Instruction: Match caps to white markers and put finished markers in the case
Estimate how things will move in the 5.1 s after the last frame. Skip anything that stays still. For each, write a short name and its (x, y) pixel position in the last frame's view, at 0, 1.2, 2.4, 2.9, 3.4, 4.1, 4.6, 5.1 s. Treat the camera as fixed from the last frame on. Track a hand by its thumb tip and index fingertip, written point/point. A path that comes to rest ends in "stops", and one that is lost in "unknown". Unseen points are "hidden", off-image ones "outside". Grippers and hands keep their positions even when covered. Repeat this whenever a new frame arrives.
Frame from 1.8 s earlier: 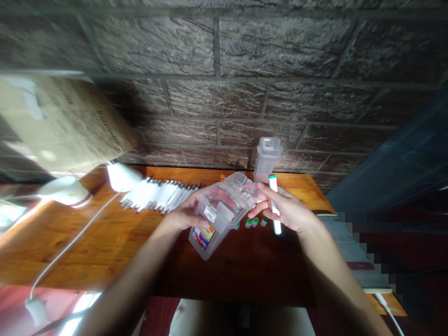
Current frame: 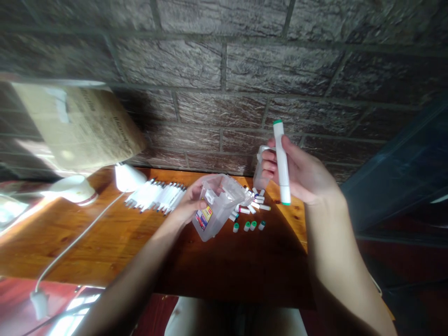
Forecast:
white marker with green caps: (282, 162) (244, 179) (269, 175) (259, 193) (260, 173) (249, 176) (235, 188) (223, 194)
left hand: (207, 206)/(218, 180) (208, 208)/(217, 179) (208, 208)/(217, 181) (208, 210)/(217, 182) (208, 211)/(217, 182) (210, 213)/(221, 182) (212, 214)/(221, 184) (213, 210)/(221, 183)
right hand: (280, 135)/(268, 151) (247, 186)/(243, 174) (260, 176)/(249, 175) (265, 198)/(253, 187) (269, 177)/(266, 169) (260, 177)/(258, 168) (237, 186)/(238, 180) (229, 187)/(225, 182)

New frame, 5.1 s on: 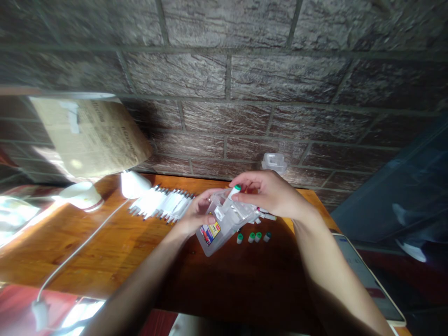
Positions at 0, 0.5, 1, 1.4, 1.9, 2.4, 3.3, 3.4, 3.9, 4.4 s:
clear plastic case with colorful label: (219, 224) (218, 223) (217, 221) (216, 220) (217, 219) (218, 215) (275, 211) (297, 208) (302, 202) (300, 195)
white marker with green caps: (227, 204) (225, 206) (226, 203) (221, 201) (222, 201) (220, 198) (270, 195) (295, 194) hidden hidden
left hand: (216, 221)/(224, 191) (215, 218)/(225, 190) (214, 212)/(224, 188) (212, 211)/(222, 189) (213, 209)/(222, 188) (217, 205)/(220, 186) (213, 205)/(222, 196) (211, 203)/(222, 196) (214, 199)/(223, 195) (213, 197)/(221, 194)
right hand: (232, 198)/(229, 191) (228, 196)/(224, 190) (229, 193)/(230, 190) (231, 185)/(231, 189) (234, 187)/(228, 182) (241, 205)/(247, 182) (276, 225)/(300, 178) (298, 221)/(320, 175) (309, 211)/(314, 176) (305, 202)/(313, 186)

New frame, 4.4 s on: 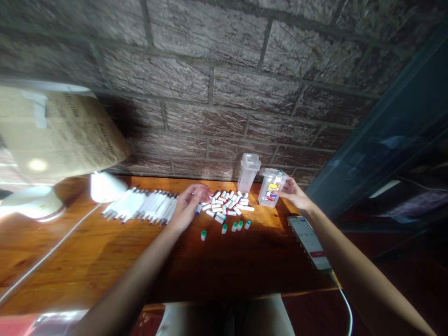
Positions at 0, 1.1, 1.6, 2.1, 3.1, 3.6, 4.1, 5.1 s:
white marker with green caps: hidden hidden hidden hidden (273, 180) (274, 177) (285, 159) (265, 178)
right hand: (275, 192)/(281, 180) (269, 200)/(269, 188) (269, 197)/(268, 185) (272, 200)/(273, 190) (279, 172)/(279, 171) (278, 168)/(280, 167) (296, 146)/(297, 141) (270, 168)/(268, 167)

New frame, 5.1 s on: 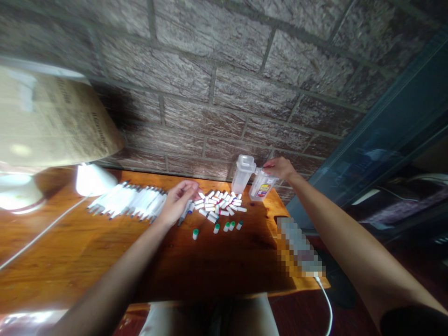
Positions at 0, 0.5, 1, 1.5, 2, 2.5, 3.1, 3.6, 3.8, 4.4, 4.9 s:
uncapped white marker with dark tip: hidden hidden hidden hidden (189, 207) (189, 207) (193, 204) (200, 195) stops
left hand: (197, 186)/(198, 188) (197, 186)/(198, 188) (199, 186)/(197, 189) (202, 200)/(203, 201) (193, 197)/(189, 189) (192, 203)/(192, 191) (194, 204)/(192, 196) (200, 193)/(196, 189) (199, 189)/(196, 187) stops
right hand: (264, 171)/(262, 169) (264, 173)/(262, 169) (263, 167)/(265, 179) (237, 195)/(239, 206) (239, 197)/(237, 198) (236, 198)/(234, 200) (238, 198)/(235, 199) (236, 199)/(234, 202) (235, 209)/(232, 208) (236, 235)/(231, 220) (224, 236)/(221, 224)

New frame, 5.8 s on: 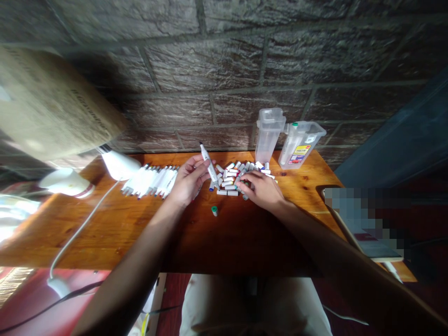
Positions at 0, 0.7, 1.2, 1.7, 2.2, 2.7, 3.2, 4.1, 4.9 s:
uncapped white marker with dark tip: (209, 165) (205, 162) (215, 169) (221, 173) (215, 171) (210, 169) (211, 170) (199, 163) (205, 164)
white cap with black end: hidden (233, 193) (233, 193) (232, 192) (237, 186) (236, 190) (238, 200) (225, 211) (225, 211)
left hand: (211, 162)/(209, 160) (206, 159)/(202, 156) (214, 164)/(213, 161) (223, 175)/(223, 169) (222, 179)/(218, 171) (214, 169)/(211, 164) (213, 166)/(211, 164) (199, 153)/(200, 154) (205, 156)/(208, 155)
right hand: (238, 182)/(239, 182) (249, 179)/(248, 177) (247, 182)/(245, 185) (231, 198)/(230, 193) (239, 191)/(236, 189) (239, 194)/(234, 190) (243, 206)/(237, 205) (224, 213)/(220, 212) (221, 198)/(216, 195)

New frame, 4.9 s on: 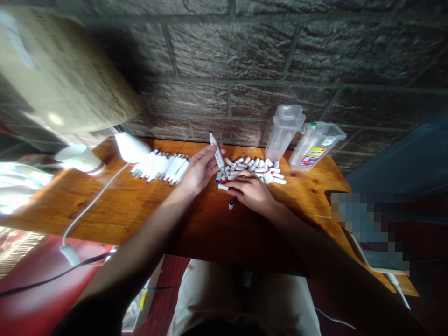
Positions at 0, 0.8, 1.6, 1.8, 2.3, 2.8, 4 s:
uncapped white marker with dark tip: (218, 155) (224, 162) (227, 163) (229, 165) (223, 155) (221, 154) (219, 152)
white cap with black end: (223, 188) (242, 200) stops
left hand: (218, 147)/(220, 146) (227, 163)/(226, 157) (234, 171)/(227, 164) (239, 175)/(228, 166) (231, 160)/(222, 153) (228, 158)/(220, 151) (226, 156)/(219, 149)
right hand: (227, 190)/(222, 187) (246, 202)/(239, 202) (241, 209)/(237, 202) (242, 208)/(237, 204) (281, 172)/(280, 170) (281, 179)/(281, 179) (278, 184)/(277, 181)

